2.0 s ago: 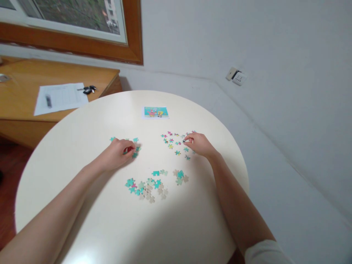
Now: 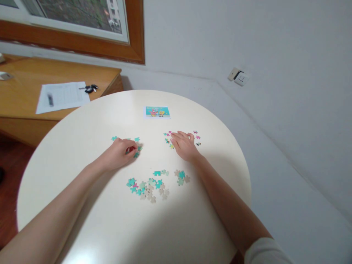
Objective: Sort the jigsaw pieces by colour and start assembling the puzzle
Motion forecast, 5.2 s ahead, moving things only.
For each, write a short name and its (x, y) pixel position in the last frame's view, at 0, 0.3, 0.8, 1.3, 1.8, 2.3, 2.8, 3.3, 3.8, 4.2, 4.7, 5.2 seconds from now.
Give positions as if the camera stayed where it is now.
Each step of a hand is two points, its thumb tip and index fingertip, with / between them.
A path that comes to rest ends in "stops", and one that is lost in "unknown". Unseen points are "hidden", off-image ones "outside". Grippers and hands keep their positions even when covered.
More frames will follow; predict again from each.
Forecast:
left hand: (136, 150)/(136, 155) (136, 150)/(136, 154) (136, 150)/(136, 155) (137, 150)/(135, 155) (136, 150)/(135, 154) (136, 150)/(135, 154) (135, 150)/(136, 155) (136, 150)/(135, 154) (131, 143)/(124, 150) (118, 135)/(115, 143) (110, 133)/(108, 141) (106, 134)/(104, 142)
right hand: (172, 139)/(169, 137) (182, 133)/(178, 133) (179, 137)/(175, 138) (176, 139)/(173, 138) (169, 145)/(166, 142) (175, 144)/(171, 144) (175, 145)/(171, 144) (178, 141)/(175, 142) (167, 165)/(166, 164) (134, 191)/(136, 184) (131, 188)/(138, 184) (132, 190)/(135, 190)

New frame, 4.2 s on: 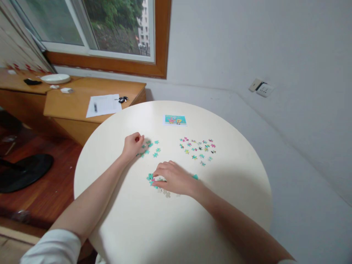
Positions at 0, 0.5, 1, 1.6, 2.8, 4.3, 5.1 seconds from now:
pink and teal jigsaw piece: (154, 180) (154, 180) (154, 180) (156, 168) (207, 148) (203, 155) hidden
left hand: (143, 136)/(139, 143) (136, 135)/(134, 141) (133, 135)/(131, 142) (133, 135)/(130, 143) (137, 136)/(132, 144) stops
right hand: (153, 185)/(154, 179) (149, 183)/(155, 181) (150, 184)/(153, 184) (157, 169)/(153, 170) (205, 151)/(206, 153) (201, 159)/(200, 156) (195, 163)/(195, 163)

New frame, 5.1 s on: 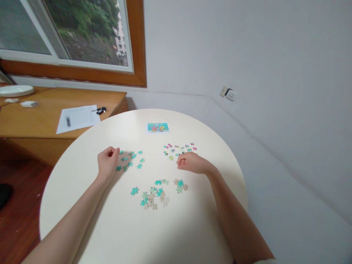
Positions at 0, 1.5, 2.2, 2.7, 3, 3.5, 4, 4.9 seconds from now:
pale green jigsaw piece: (166, 181) (166, 181) (166, 181) (166, 181) (166, 181) (166, 181) (165, 178) (125, 154)
left hand: (119, 149)/(114, 158) (118, 149)/(114, 158) (118, 149)/(114, 157) (118, 149)/(114, 158) (120, 149)/(115, 158) (125, 150)/(121, 158) (142, 160)/(141, 165) (125, 150)/(122, 156)
right hand: (180, 168)/(180, 168) (186, 156)/(183, 159) (189, 157)/(182, 160) unknown

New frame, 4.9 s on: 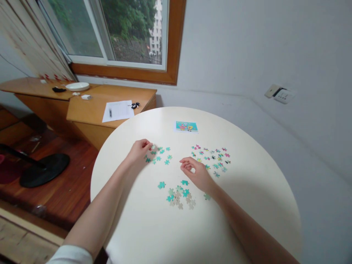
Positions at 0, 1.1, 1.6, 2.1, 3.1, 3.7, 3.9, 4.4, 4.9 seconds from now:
pale green jigsaw piece: (153, 147) (145, 148) hidden hidden hidden hidden hidden hidden hidden
light green jigsaw piece: hidden hidden hidden hidden (179, 189) (179, 189) (179, 184) (179, 169) (144, 144)
left hand: (155, 144)/(151, 150) (147, 148)/(142, 150) (152, 149)/(151, 151) (160, 161)/(159, 158) (168, 159)/(169, 158) (166, 156)/(165, 159) (172, 160)/(167, 165) (181, 169)/(172, 175) (144, 144)/(143, 149)
right hand: (182, 168)/(180, 164) (184, 167)/(181, 167) (183, 169)/(180, 171) (182, 170)/(180, 172) (181, 181)/(179, 183) (180, 193)/(181, 191) (179, 184)/(180, 185) (179, 169)/(180, 168) (181, 168)/(178, 168)

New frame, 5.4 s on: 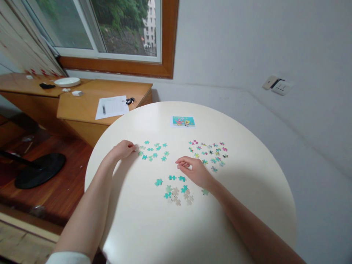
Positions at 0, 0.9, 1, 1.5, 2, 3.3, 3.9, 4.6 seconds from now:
teal jigsaw piece: (173, 177) (173, 177) (173, 177) (173, 177) (173, 177) (138, 138) (140, 141) hidden
left hand: (136, 148)/(132, 153) (135, 145)/(133, 151) (136, 145)/(132, 151) (136, 146)/(129, 151) (141, 142)/(136, 148) (138, 137)/(139, 141) (139, 139)/(138, 143) (140, 140)/(135, 139)
right hand: (178, 166)/(175, 165) (177, 167)/(174, 166) (177, 167)/(174, 167) (174, 176)/(172, 173) (172, 180)/(174, 178) (177, 166)/(173, 165) stops

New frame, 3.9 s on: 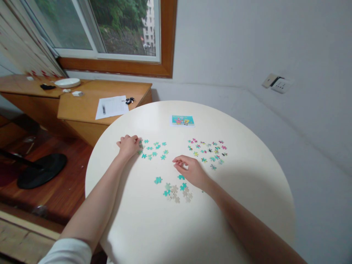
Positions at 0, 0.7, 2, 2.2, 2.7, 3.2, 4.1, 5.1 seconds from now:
teal jigsaw piece: (158, 180) (158, 180) (158, 180) (160, 180) (169, 165) (172, 161) hidden hidden
left hand: (139, 138)/(138, 142) (140, 139)/(134, 139) (140, 137)/(139, 142) (141, 137)/(140, 142) (160, 148)/(157, 153) (172, 161)/(168, 165) (156, 157)/(152, 163) (156, 157)/(150, 159)
right hand: (176, 165)/(172, 164) (176, 165)/(172, 165) (161, 183)/(159, 179) (161, 183)/(161, 180) (169, 165)/(170, 166) (171, 162)/(172, 163) (175, 161)/(174, 162) (183, 178)/(183, 177)

